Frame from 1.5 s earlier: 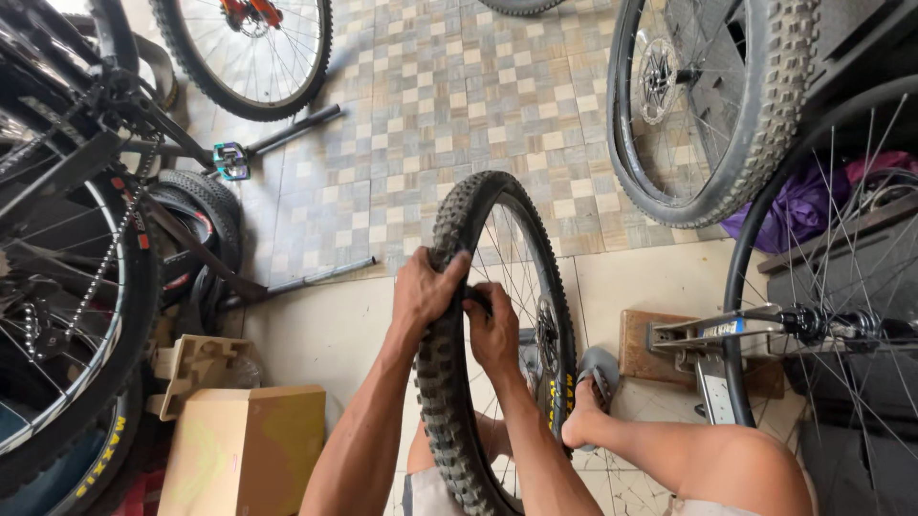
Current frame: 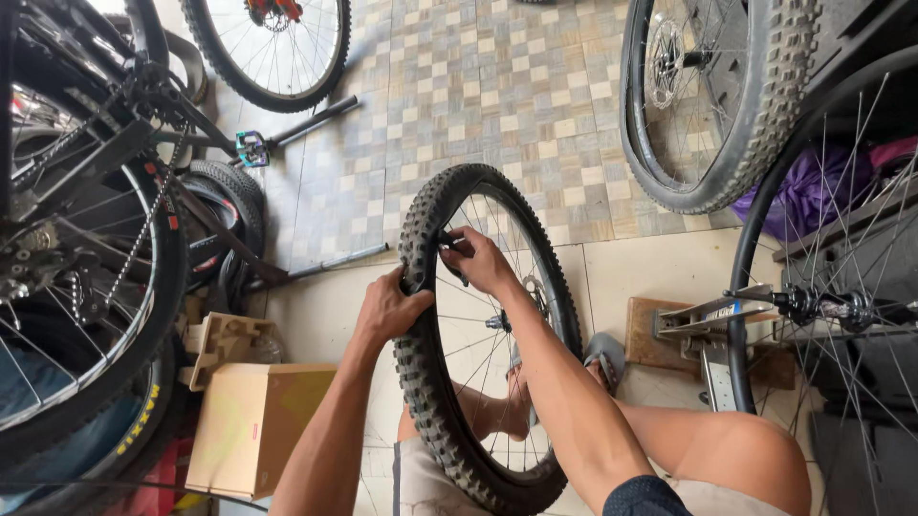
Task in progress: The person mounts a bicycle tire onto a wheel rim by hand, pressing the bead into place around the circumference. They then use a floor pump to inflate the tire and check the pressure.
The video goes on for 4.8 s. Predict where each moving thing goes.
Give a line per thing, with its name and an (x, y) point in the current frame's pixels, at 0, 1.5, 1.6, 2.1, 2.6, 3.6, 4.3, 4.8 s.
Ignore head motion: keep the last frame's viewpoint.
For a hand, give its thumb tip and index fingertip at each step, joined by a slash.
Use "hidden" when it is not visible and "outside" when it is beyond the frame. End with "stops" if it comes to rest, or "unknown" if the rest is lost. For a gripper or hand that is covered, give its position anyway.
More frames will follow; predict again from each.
Maxxis bicycle wheel with knobby tire: (491, 333) (484, 341) (487, 339) (483, 327) (468, 305) (484, 344) (466, 304) (453, 280)
left hand: (425, 297)/(413, 287) (454, 309)/(453, 274) (468, 312)/(460, 275) (465, 282)/(456, 252) (455, 261)/(438, 234) (457, 292)/(461, 264) (493, 280)/(497, 250) (458, 242)/(458, 218)
right hand: (444, 255)/(447, 243) (544, 351)/(531, 276) (515, 336)/(511, 264) (488, 286)/(485, 248) (472, 258)/(463, 227) (475, 339)/(487, 273) (506, 303)/(515, 261) (468, 255)/(481, 221)

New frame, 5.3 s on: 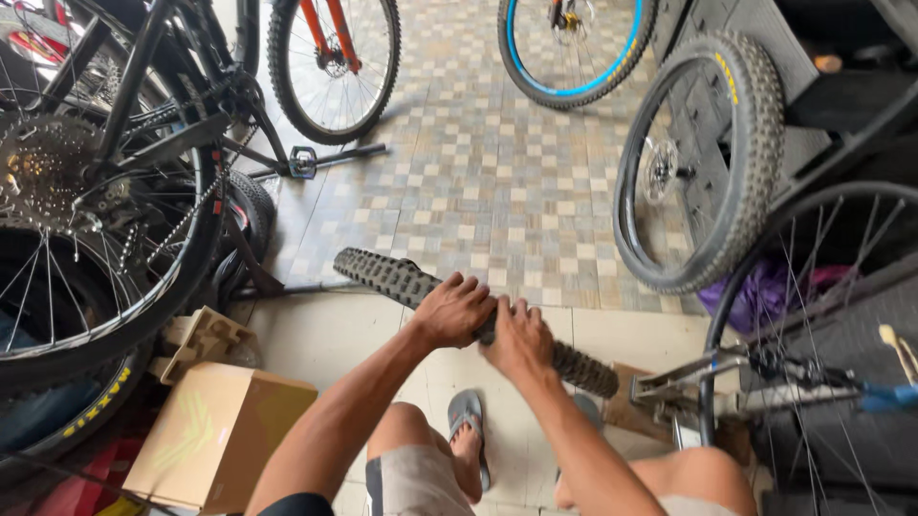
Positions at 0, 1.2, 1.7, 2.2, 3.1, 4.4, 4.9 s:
Maxxis bicycle wheel with knobby tire: (476, 321) (474, 360) (484, 331) (481, 308) (473, 282) (464, 285) (463, 303)
black tire lever: hidden (453, 348) (451, 348) (490, 264) (468, 241) (470, 262) (462, 380)
left hand: (477, 322)/(487, 305) (440, 317)/(394, 303) (446, 276)/(414, 271) (449, 269)/(425, 270) (459, 263)/(436, 269) (458, 270)/(443, 271) (444, 259)/(422, 264)
right hand: (482, 348)/(503, 308) (441, 357)/(448, 343) (438, 348)/(446, 355) (493, 240)/(488, 252) (476, 221)/(468, 231) (471, 251)/(471, 250) (463, 350)/(465, 369)

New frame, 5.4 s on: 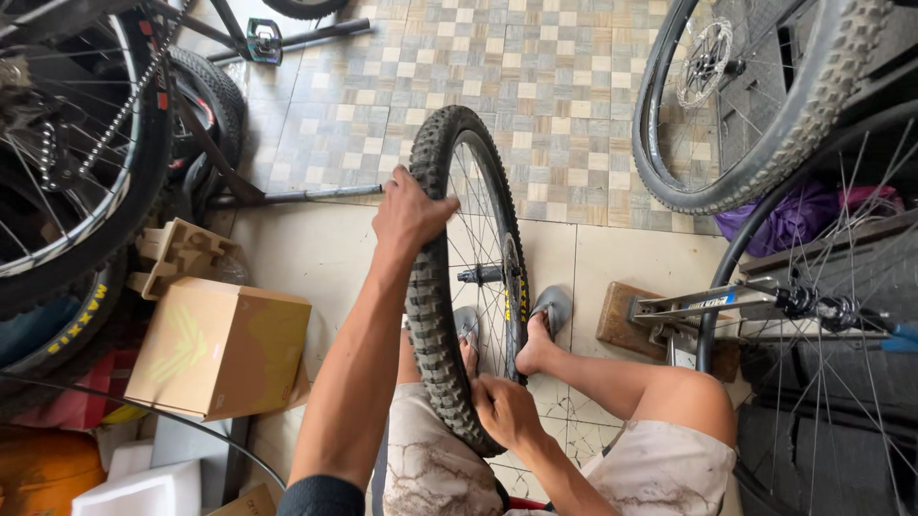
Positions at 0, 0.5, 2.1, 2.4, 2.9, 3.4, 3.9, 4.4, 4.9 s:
Maxxis bicycle wheel with knobby tire: (468, 278) (477, 315) (595, 384) (667, 495) stops
black tire lever: (463, 334) (479, 351) hidden hidden hidden hidden hidden hidden hidden
left hand: (451, 205)/(399, 181) (405, 277)/(378, 249) (525, 390)/(476, 365) (504, 401)/(451, 357) outside outside outside outside outside
right hand: (474, 383)/(484, 397) (463, 355)/(474, 348) outside (706, 358)/(696, 315) outside/(450, 471) outside/(467, 471) outside outside/(749, 495) outside/(716, 511)

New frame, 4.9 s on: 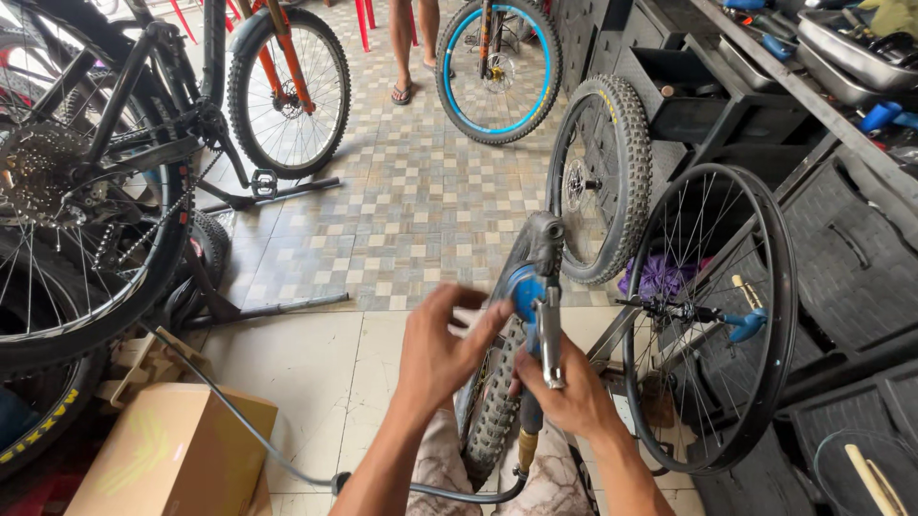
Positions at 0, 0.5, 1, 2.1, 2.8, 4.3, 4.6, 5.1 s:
Maxxis bicycle wheel with knobby tire: (499, 358) (499, 358) (499, 358) (426, 317) (443, 302) (461, 294) (450, 321) (429, 346)
blue tire inflator with gauge and hose: (538, 304) (520, 338) (611, 404) (578, 288) (545, 355) (544, 356) (533, 364) (503, 376)
left hand: (513, 312)/(489, 295) (515, 258)/(534, 236) (587, 283)/(636, 293) (395, 309)/(364, 283) (447, 384)/(412, 367) (454, 353)/(414, 310) (450, 331)/(402, 298) (427, 399)/(435, 404)
right hand: (517, 357)/(518, 349) (524, 406)/(513, 346) (594, 491)/(553, 431) (582, 333)/(587, 314) (556, 393)/(566, 370) (551, 397)/(560, 374) (550, 405)/(559, 381) (529, 409)/(526, 375)

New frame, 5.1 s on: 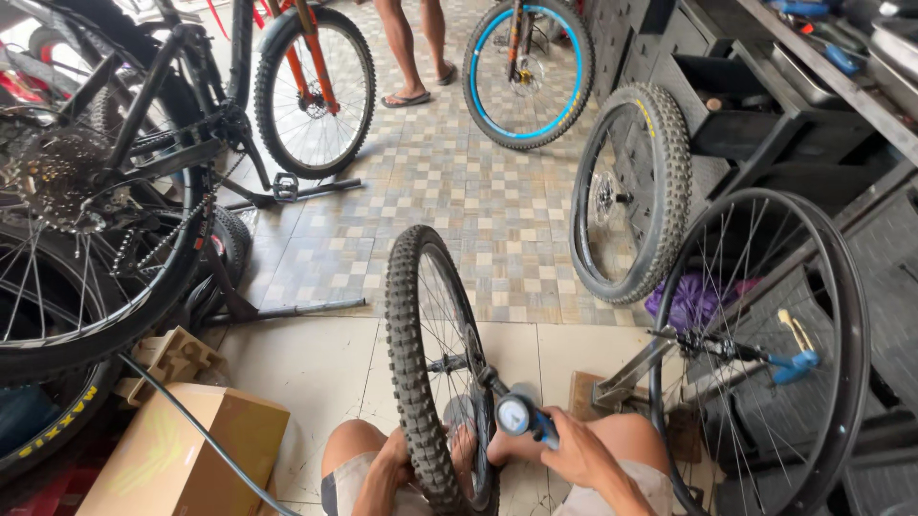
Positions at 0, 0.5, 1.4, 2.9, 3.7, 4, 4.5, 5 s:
Maxxis bicycle wheel with knobby tire: (442, 370) (443, 369) (437, 367) (440, 371) (437, 371) (438, 367) (434, 365) (443, 341)
blue tire inflator with gauge and hose: (519, 417) (494, 434) (491, 443) (495, 444) (499, 447) stops
right hand: (548, 452)/(545, 412) (527, 456)/(518, 420) (528, 460)/(516, 426) (531, 462)/(520, 427) (538, 467)/(527, 432) (538, 466)/(526, 429) (534, 473)/(524, 436) (532, 476)/(524, 436)

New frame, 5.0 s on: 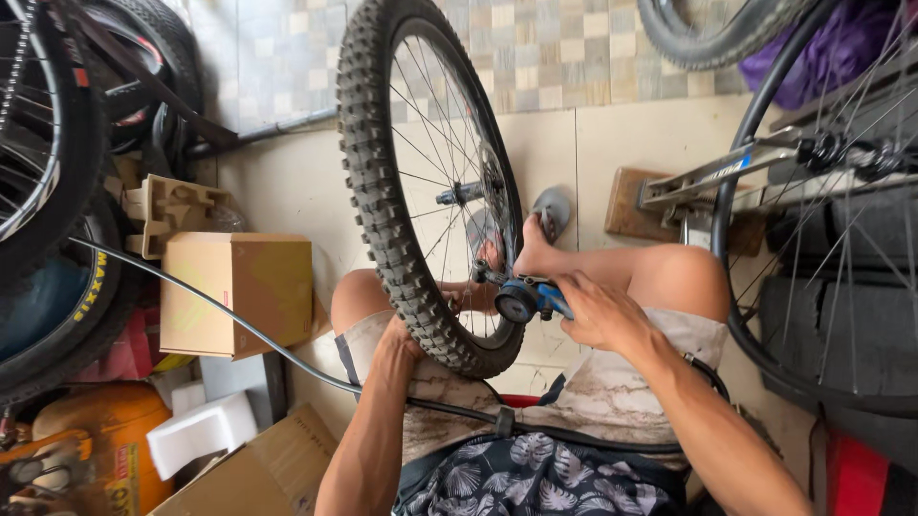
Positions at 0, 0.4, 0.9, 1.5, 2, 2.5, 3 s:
Maxxis bicycle wheel with knobby tire: (433, 189) (432, 179) (426, 184) (445, 172) (614, 331) stops
blue tire inflator with gauge and hose: (526, 298) (530, 292) (529, 290) (541, 290) (655, 274) (704, 375) (678, 371)
left hand: (455, 292)/(466, 291) (451, 298)/(453, 302) (453, 311)/(451, 317) (405, 286)/(413, 288) (632, 343)/(611, 310) (701, 428)/(740, 347) (706, 366)/(706, 326)
right hand: (566, 322)/(557, 277) (568, 315)/(561, 272) (568, 313)/(562, 273) (581, 317)/(578, 271) (675, 340)/(746, 275) (726, 477)/(866, 441) outside/(900, 468)

